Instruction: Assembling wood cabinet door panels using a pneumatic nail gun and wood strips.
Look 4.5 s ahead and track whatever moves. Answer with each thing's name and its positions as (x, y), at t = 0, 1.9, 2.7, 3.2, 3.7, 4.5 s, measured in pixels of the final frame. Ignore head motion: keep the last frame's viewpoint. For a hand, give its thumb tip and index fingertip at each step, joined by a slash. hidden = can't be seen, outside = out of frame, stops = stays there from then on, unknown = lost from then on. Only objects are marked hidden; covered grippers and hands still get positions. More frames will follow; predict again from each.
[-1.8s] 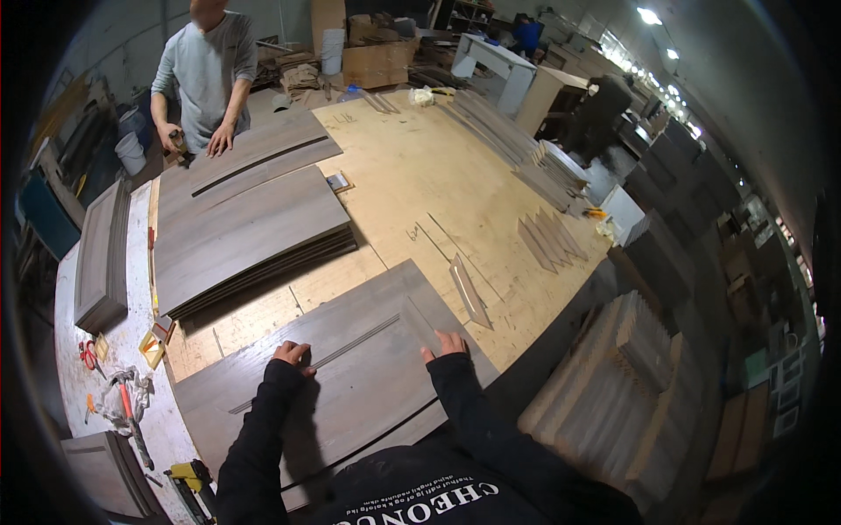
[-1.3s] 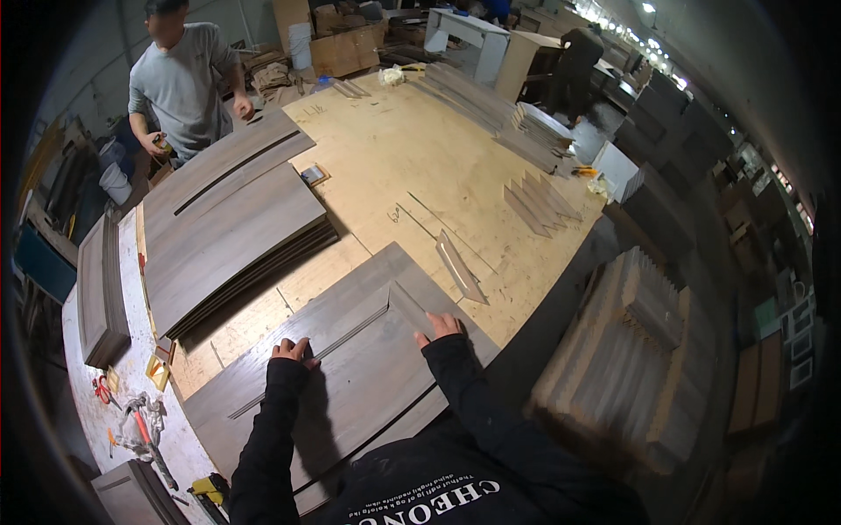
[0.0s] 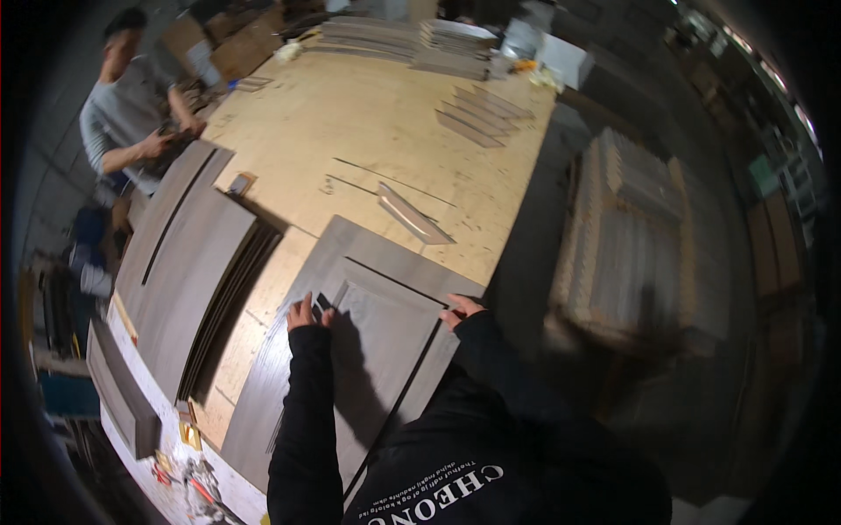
grey wood cabinet door panel: (365, 367) (359, 374) (344, 384) (333, 411) (342, 403) (340, 402)
short mitred wood strip: (394, 287) (388, 286) (388, 288) (388, 288) (388, 262) (374, 264)
short mitred wood strip: (413, 215) (413, 215) (397, 223) (285, 449) (294, 479) (296, 478)
left hand: (329, 314)/(308, 295) (411, 387)/(391, 357) (388, 374)/(365, 358) (321, 450)/(307, 444) (325, 480)/(317, 489) (321, 474)/(303, 483)
right hand: (443, 316)/(449, 300) (446, 311)/(439, 304) (411, 259)/(414, 246) (349, 444)/(324, 424) (383, 264)/(384, 237) (379, 265)/(377, 237)

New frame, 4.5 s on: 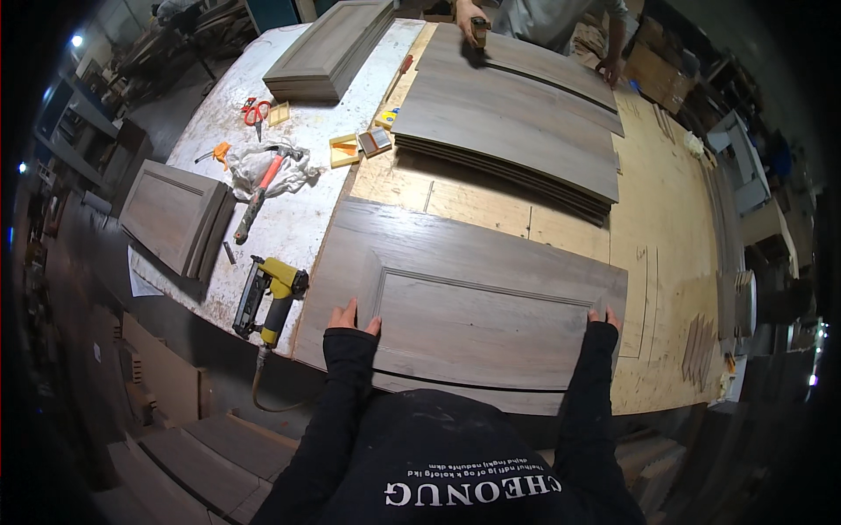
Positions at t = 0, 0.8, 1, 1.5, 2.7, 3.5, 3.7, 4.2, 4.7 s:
grey wood cabinet door panel: (481, 328) (436, 332) (456, 331) (489, 336) (502, 309) (465, 310) (460, 303) (462, 303) (457, 347)
short mitred wood strip: (598, 315) (574, 341) (589, 347) (590, 341) (594, 327) (600, 320) (593, 317) (591, 316) (578, 316)
short mitred wood strip: (368, 299) (367, 305) (378, 309) (358, 306) (373, 272) (378, 281) (380, 281) (379, 280) (374, 356)
left hand: (378, 322)/(351, 301) (375, 372)/(354, 346) (378, 369)/(361, 344) (339, 341)/(335, 327) (369, 305)/(350, 286) (371, 345)/(356, 309) (375, 343)/(358, 308) (379, 344)/(360, 307) (399, 413)/(376, 400)
right hand: (590, 316)/(612, 306) (429, 279)/(436, 253) (436, 277)/(444, 251) (589, 339)/(601, 332) (595, 327)/(598, 322) (436, 250)/(444, 225) (438, 248)/(446, 225) (438, 249)/(446, 225) (418, 306)/(416, 281)

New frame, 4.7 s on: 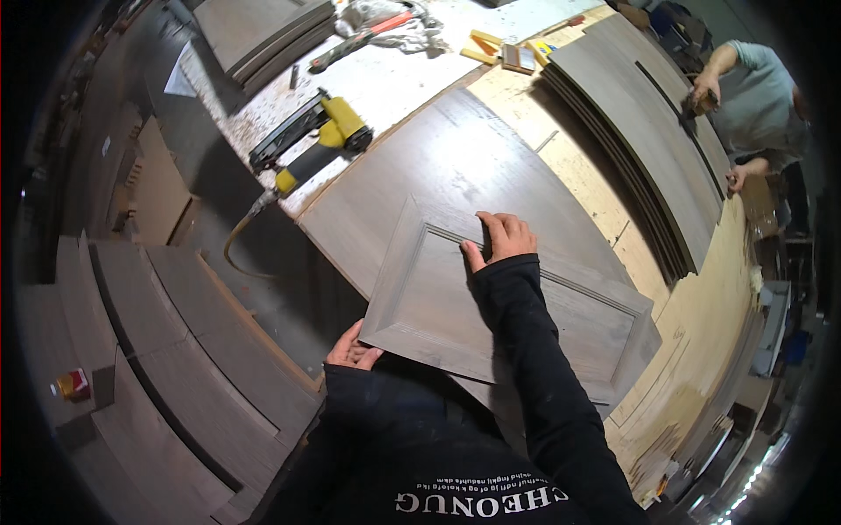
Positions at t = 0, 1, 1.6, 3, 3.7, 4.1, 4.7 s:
grey wood cabinet door panel: (493, 312) (427, 282) (428, 286) (429, 283) (433, 286) (456, 293) (470, 290)
short mitred wood strip: (633, 354) (468, 350) (471, 351) (469, 340) (489, 361) (532, 379) (580, 379)
short mitred wood strip: (393, 272) (381, 241) (381, 242) (385, 240) (381, 241) (390, 239) (391, 242)
left hand: (377, 348)/(360, 320) (352, 314)/(348, 301) (352, 313)/(342, 304) (353, 314)/(347, 306) (342, 307)/(333, 298) (336, 272)/(336, 263) (324, 273)/(316, 257)
right hand: (470, 244)/(485, 216) (379, 327)/(382, 290) (383, 325)/(381, 291) (376, 325)/(382, 290) (382, 323)/(381, 287) stops

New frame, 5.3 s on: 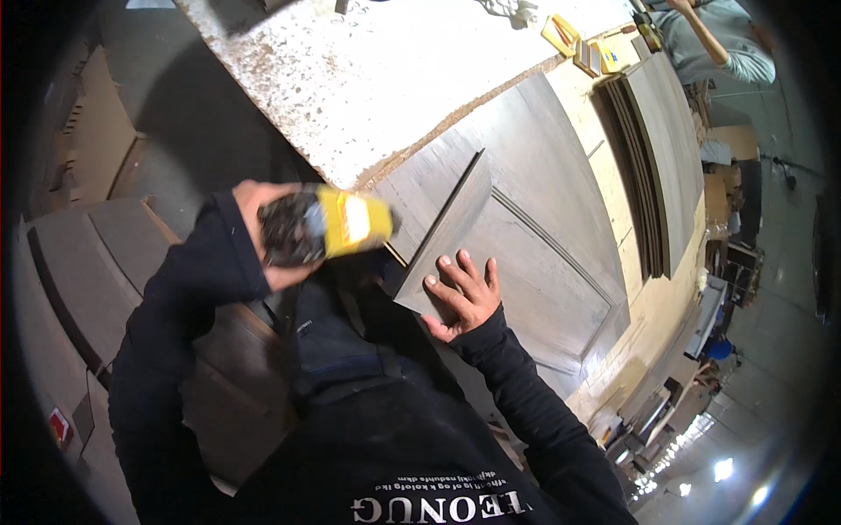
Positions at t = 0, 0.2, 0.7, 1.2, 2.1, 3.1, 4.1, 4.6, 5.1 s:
grey wood cabinet door panel: (523, 282) (519, 277) (513, 273) (517, 274) (507, 283) (534, 282) (530, 273) (525, 269) (531, 265)
short mitred wood strip: (602, 341) (591, 327) (575, 316) (586, 324) (627, 258) (628, 232) (605, 209) (590, 205) (602, 196)
short mitred wood strip: (447, 226) (451, 225) (455, 231) (454, 230) (394, 304) (434, 345) (445, 333) stops
yellow pneumatic nail gun: (331, 223) (323, 270) (335, 278) (341, 271) (305, 327) (379, 165) (383, 144) (383, 144) (381, 133)
left hand: (312, 255)/(324, 214) (304, 289)/(308, 273) (322, 299)/(330, 285) (323, 298)/(338, 281) (305, 353)/(295, 326) (379, 185)/(385, 158) (423, 317)/(418, 303) (412, 317)/(412, 309) (415, 160)/(447, 125)
right hand: (430, 316)/(429, 280) (431, 317)/(431, 281) (433, 319)/(436, 284) (434, 316)/(435, 281) (522, 306)/(564, 254) (445, 334)/(504, 291) (436, 338)/(460, 307) (438, 336)/(456, 305) unknown

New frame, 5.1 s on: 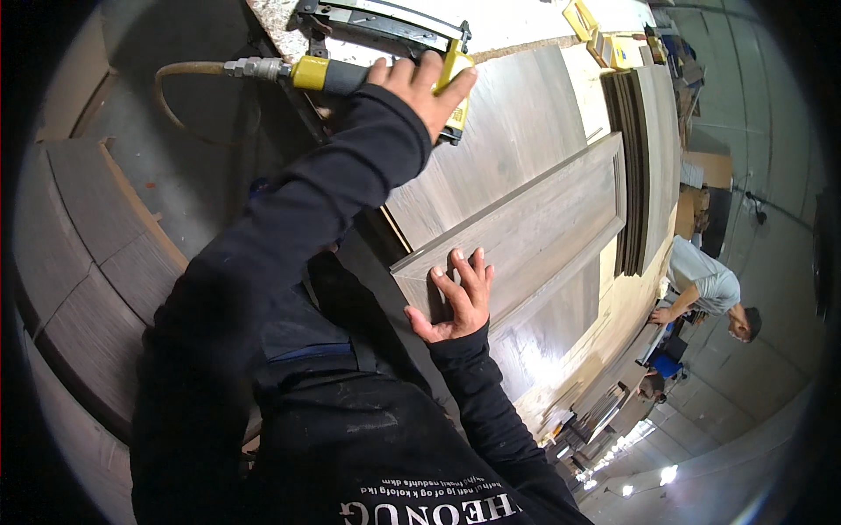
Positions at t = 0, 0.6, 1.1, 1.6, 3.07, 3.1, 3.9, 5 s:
grey wood cabinet door panel: (532, 240) (537, 237) (539, 230) (541, 237) (524, 245) (520, 247) (511, 240) (488, 269)
short mitred wood strip: (617, 180) (627, 176) (622, 166) (618, 162) (635, 183) (630, 186) (625, 182) (440, 184)
short mitred wood strip: (420, 300) (419, 300) (413, 302) (414, 312) (417, 319) (414, 320) (412, 309) hidden
yellow pneumatic nail gun: (394, 66) (383, 98) (333, 261) (345, 233) (411, 49) stops
left hand: (425, 103)/(473, 71) (367, 121)/(403, 78) (302, 275)/(328, 217) (329, 247)/(332, 233) (407, 142)/(457, 104) (400, 210)/(442, 163) (300, 148)/(354, 165) (397, 209)/(397, 162)

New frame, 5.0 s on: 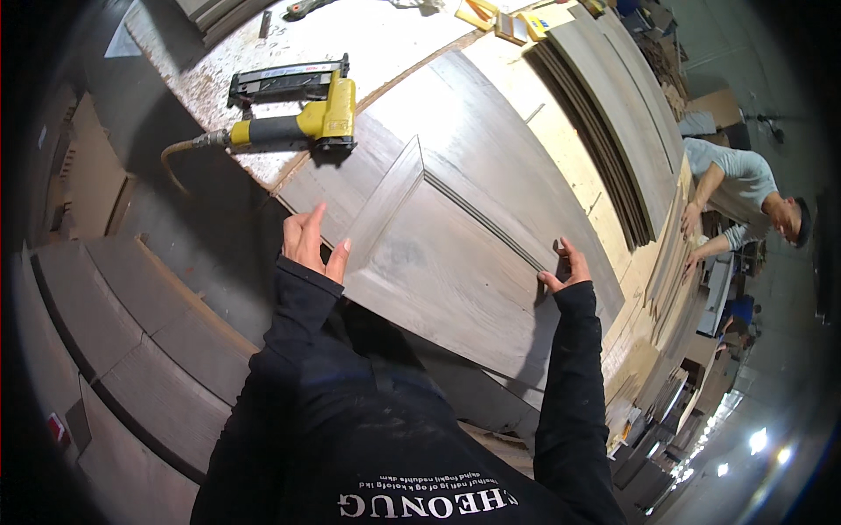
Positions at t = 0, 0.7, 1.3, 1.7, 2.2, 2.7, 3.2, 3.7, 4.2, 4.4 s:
grey wood cabinet door panel: (453, 278) (443, 278) (420, 272) (423, 270) (423, 269) (445, 269) (450, 274) (445, 266) hidden hidden
short mitred wood strip: (384, 214) (380, 244) (379, 245) (382, 243) (380, 242) (385, 241) (382, 237) (395, 244) hidden hidden
short mitred wood strip: hidden (533, 336) (480, 324) (479, 321) (478, 325) (527, 333) (542, 338) (513, 307) hidden hidden
yellow pneumatic nail gun: (302, 113) (302, 113) (302, 113) (302, 113) (302, 113) (302, 113) (303, 141) (265, 287) (281, 296) (282, 298)
left hand: (337, 245)/(322, 208) (346, 325)/(332, 299) (343, 324)/(336, 304) (343, 323)/(338, 304) (339, 320)/(332, 310) (326, 299)/(314, 277) (311, 157)/(320, 121) (258, 305)/(258, 292) (269, 314)/(274, 301) (272, 315)/(276, 303)
right hand: (541, 276)/(565, 238) (371, 332)/(379, 303) (370, 332)/(381, 300) (370, 331)/(377, 301) (373, 330)/(383, 300) (369, 325)/(372, 289) (367, 324)/(370, 288) (376, 331)/(381, 296) unknown

